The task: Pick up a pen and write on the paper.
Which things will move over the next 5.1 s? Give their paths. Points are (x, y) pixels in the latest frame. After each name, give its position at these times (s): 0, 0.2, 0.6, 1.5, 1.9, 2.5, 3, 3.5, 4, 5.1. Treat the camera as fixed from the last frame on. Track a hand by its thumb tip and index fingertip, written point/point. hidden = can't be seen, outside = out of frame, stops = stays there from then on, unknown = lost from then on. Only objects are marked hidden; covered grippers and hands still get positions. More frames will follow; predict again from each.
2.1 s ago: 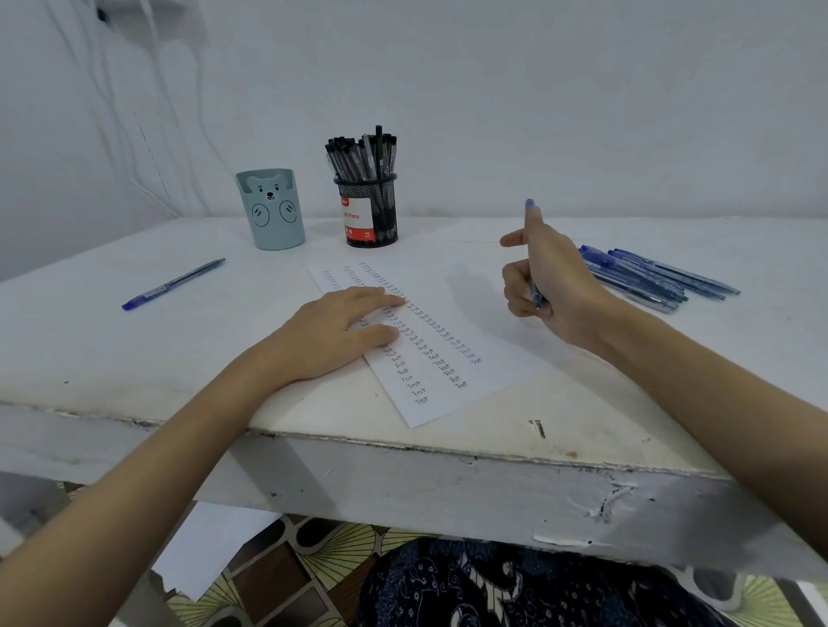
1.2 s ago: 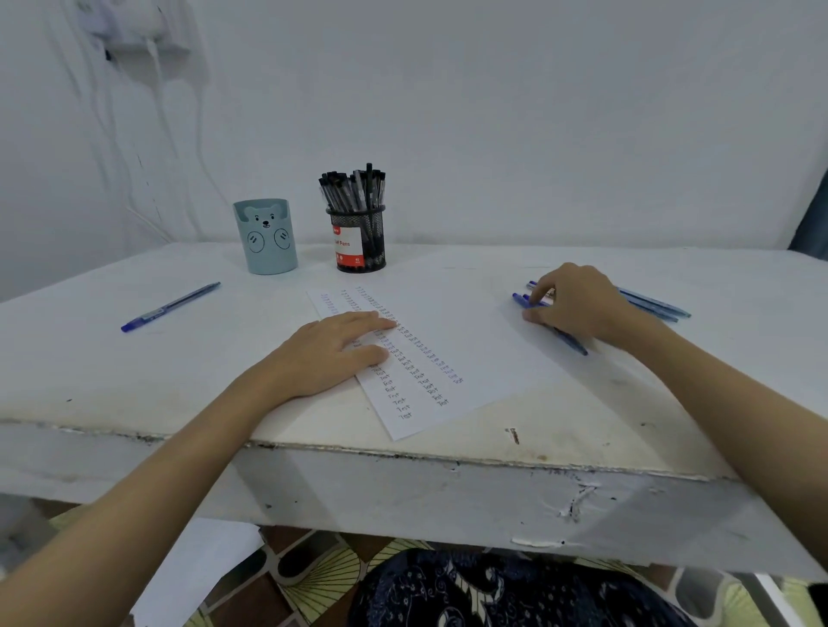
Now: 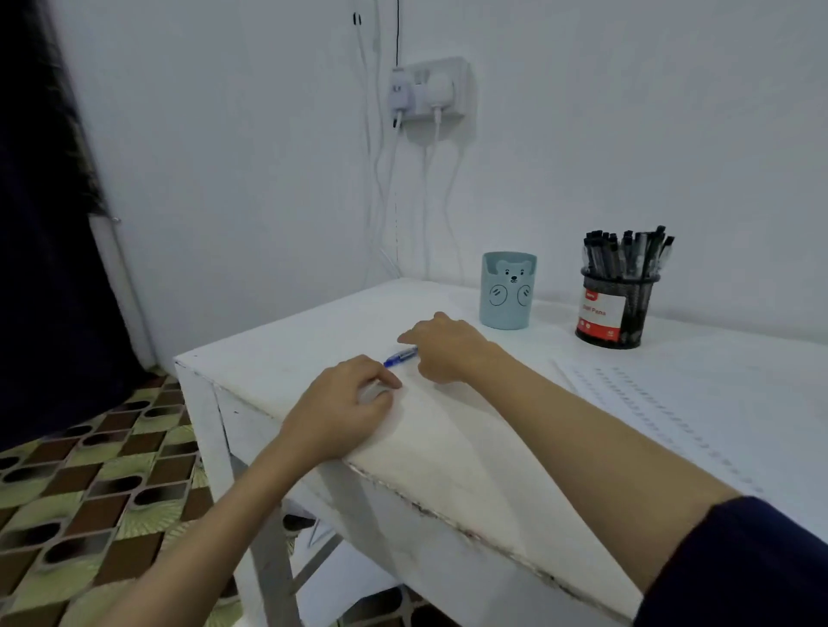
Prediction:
blue ballpoint pen: (414, 352) (406, 353) (476, 290) outside outside outside outside outside outside outside
left hand: (389, 392)/(403, 390) (384, 391)/(399, 388) (396, 391)/(410, 391) (774, 501)/(766, 469) (780, 499)/(703, 416) (782, 504)/(672, 417) (762, 499)/(670, 413) (780, 506)/(670, 416) (763, 499)/(669, 410) (773, 506)/(693, 425)
right hand: (427, 350)/(402, 339) (423, 344)/(408, 342) (462, 284)/(475, 305) outside outside outside outside outside outside outside

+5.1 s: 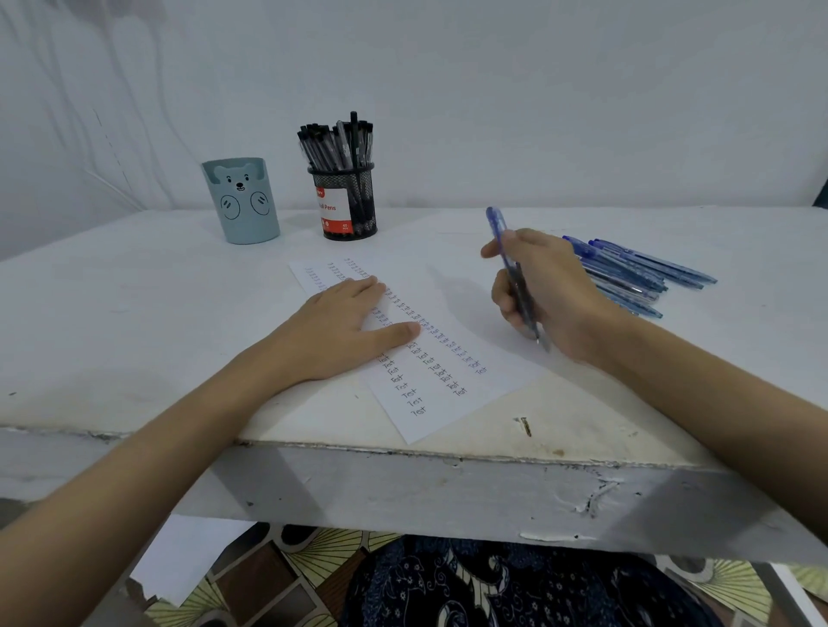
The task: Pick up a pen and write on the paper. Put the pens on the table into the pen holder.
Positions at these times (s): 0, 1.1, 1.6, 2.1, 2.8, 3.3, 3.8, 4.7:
blue ballpoint pen: (516, 277) (604, 238) (672, 269) hidden hidden hidden hidden hidden
sheet of paper with writing: (424, 336) (461, 354) (462, 339) stops
bunch of blue pens with one clear pen: (620, 288) (620, 288) (620, 288) (619, 281) (617, 270) (622, 272) (629, 271) (634, 165)
bunch of blue pens: (643, 264) (643, 264) (643, 264) (656, 265) (656, 262) (686, 251) (736, 228) (761, 152)
left hand: (423, 325)/(392, 285) (453, 276)/(468, 262) (561, 264)/(537, 278) (606, 252)/(587, 259) (597, 255)/(580, 255) (657, 262)/(610, 259) (644, 261)/(635, 252) (632, 135)/(624, 142)
right hand: (506, 236)/(484, 255) (579, 227)/(587, 238) (635, 243)/(651, 254) (603, 262)/(653, 252) (624, 265)/(652, 256) (651, 249)/(669, 250) (677, 212)/(684, 228) (702, 142)/(719, 158)

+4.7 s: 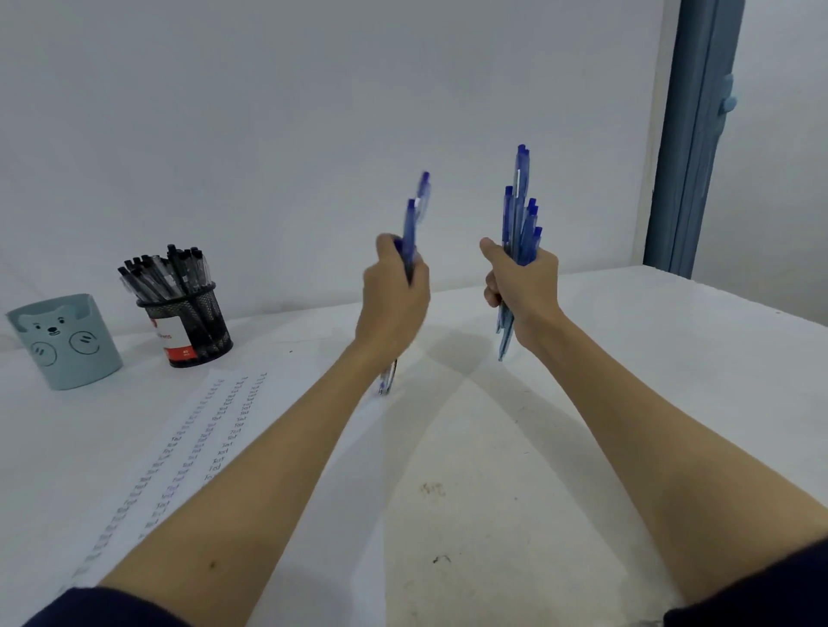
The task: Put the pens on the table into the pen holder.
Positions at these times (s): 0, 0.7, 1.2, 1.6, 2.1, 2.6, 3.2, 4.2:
bunch of blue pens with one clear pen: (404, 282) (382, 307) (382, 326) (367, 316) (15, 285) outside (6, 298) outside
bunch of blue pens: (516, 256) (484, 305) (466, 313) (459, 313) (175, 258) (27, 227) (63, 264) (57, 301)
left hand: (416, 247)/(411, 254) (401, 270)/(397, 283) (400, 277)/(393, 294) (377, 265)/(377, 294) (45, 233)/(40, 258) outside (32, 282)/(36, 280) outside
right hand: (485, 244)/(499, 258) (449, 276)/(461, 278) (435, 290)/(444, 295) (424, 272)/(434, 295) (142, 231)/(154, 243) (17, 194)/(16, 214) (37, 268)/(59, 261) (6, 222)/(18, 214)

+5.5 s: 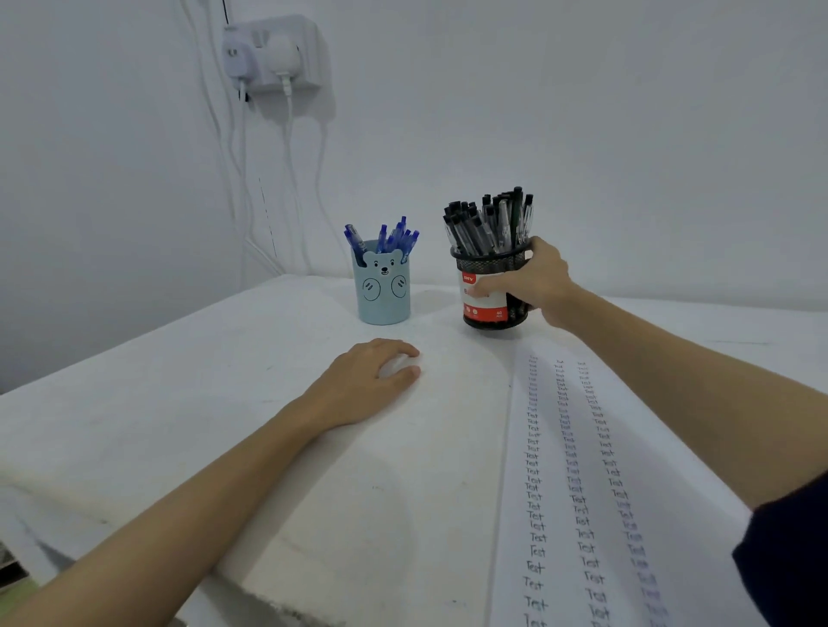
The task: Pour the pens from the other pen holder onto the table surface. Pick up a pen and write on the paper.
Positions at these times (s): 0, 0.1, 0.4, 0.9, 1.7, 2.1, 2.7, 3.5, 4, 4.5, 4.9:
sheet of paper with writing: (621, 478) (621, 478) (621, 478) (621, 478) (621, 478) (621, 478) (621, 478) (621, 478) (621, 478) (621, 478) (755, 513)
black mesh pen holder: (494, 288) (496, 290) (467, 302) (432, 313) (484, 263) (479, 285) (478, 292) stops
bunch of black pens: (490, 239) (482, 238) (413, 302) (358, 347) (369, 369) (367, 374) stops
clear pen with black grip: hidden hidden hidden hidden (426, 467) (426, 467) (426, 467) (406, 462) (504, 349) (790, 315) outside
left hand: (417, 364)/(421, 353) (410, 356)/(415, 345) (324, 275)/(328, 267) (339, 378)/(338, 312) (344, 409)/(367, 331) (440, 389)/(397, 332) (443, 412)/(423, 342) (413, 391)/(424, 357) (433, 378)/(441, 356) (578, 413)/(575, 379) (631, 428)/(624, 391)
right hand: (471, 287)/(504, 250) (474, 292)/(497, 245) (454, 333)/(435, 267) (435, 321)/(384, 268) (498, 279)/(479, 222) (470, 314)/(482, 247) (464, 297)/(493, 287) (441, 450)/(419, 449) (548, 350)/(537, 351) (789, 276)/(789, 310) outside

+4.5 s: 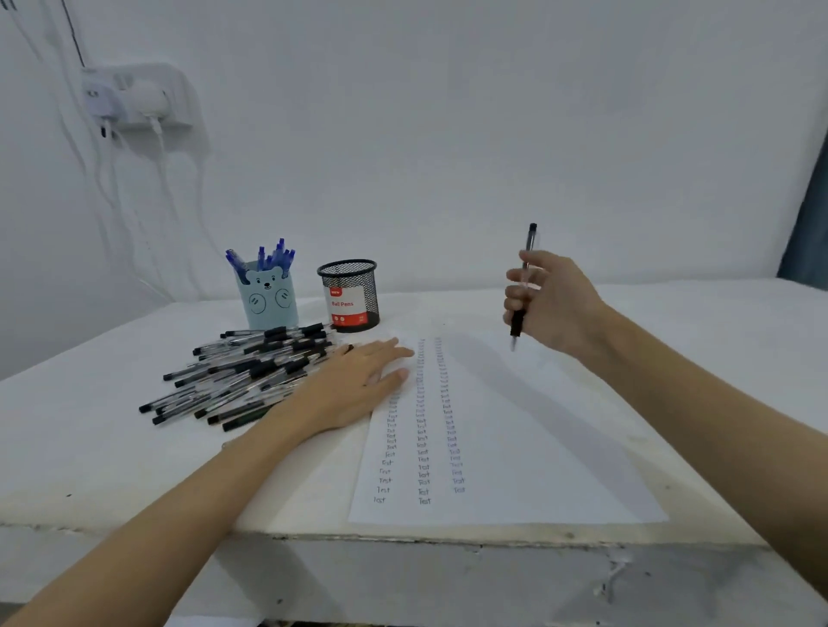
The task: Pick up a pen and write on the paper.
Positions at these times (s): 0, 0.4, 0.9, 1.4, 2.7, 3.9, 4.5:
sheet of paper with writing: (481, 420) (523, 420) (539, 442) (556, 467) (531, 441) stops
clear pen with black grip: (524, 284) (555, 293) (540, 288) (517, 353) (496, 302) stops
left hand: (409, 369)/(415, 349) (448, 374)/(451, 353) (454, 367)/(462, 364) (450, 377)/(459, 355) (443, 368)/(454, 362) stops
right hand: (514, 260)/(512, 281) (593, 239)/(578, 288) (536, 267)/(495, 305) (491, 364)/(483, 344) (474, 329)/(487, 331) stops

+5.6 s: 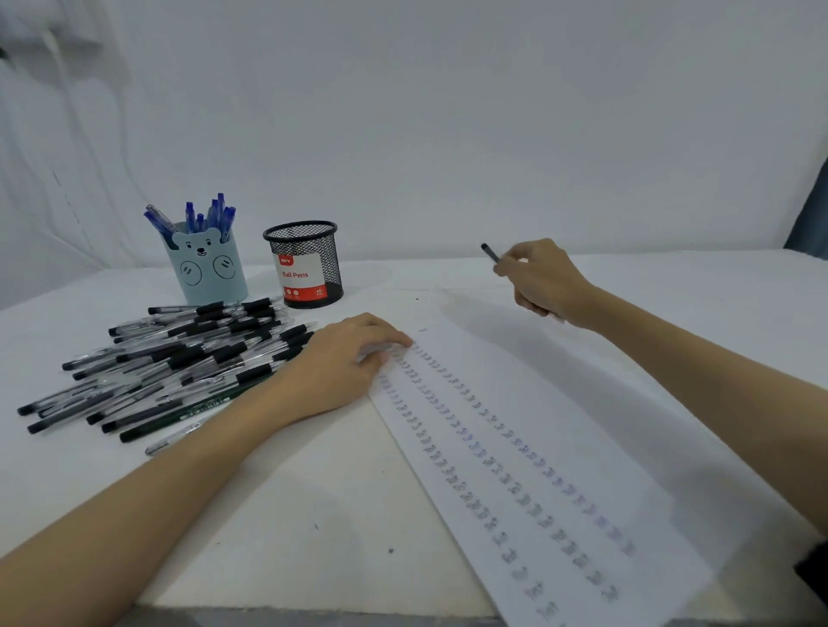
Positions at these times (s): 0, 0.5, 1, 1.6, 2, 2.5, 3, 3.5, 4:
clear pen with black grip: (521, 281) (600, 310) (581, 313) stops
clear pen with black grip: hidden hidden hidden (189, 373) (240, 306) (538, 238) (496, 235) (478, 241) (460, 270)
left hand: (381, 351)/(412, 344) (410, 359)/(421, 346) (312, 384)/(332, 352) (257, 393)/(282, 362) (256, 393)/(284, 357) (419, 362)/(419, 334) (396, 341)/(422, 343) (407, 363)/(424, 348) (405, 352)/(412, 342)
right hand: (503, 266)/(503, 278) (589, 300)/(600, 299) (325, 268)/(326, 278) (244, 338)/(232, 343) (302, 291)/(292, 290) (491, 220)/(495, 284) (559, 144)/(503, 241) (440, 208)/(422, 255) (418, 291)/(426, 317)

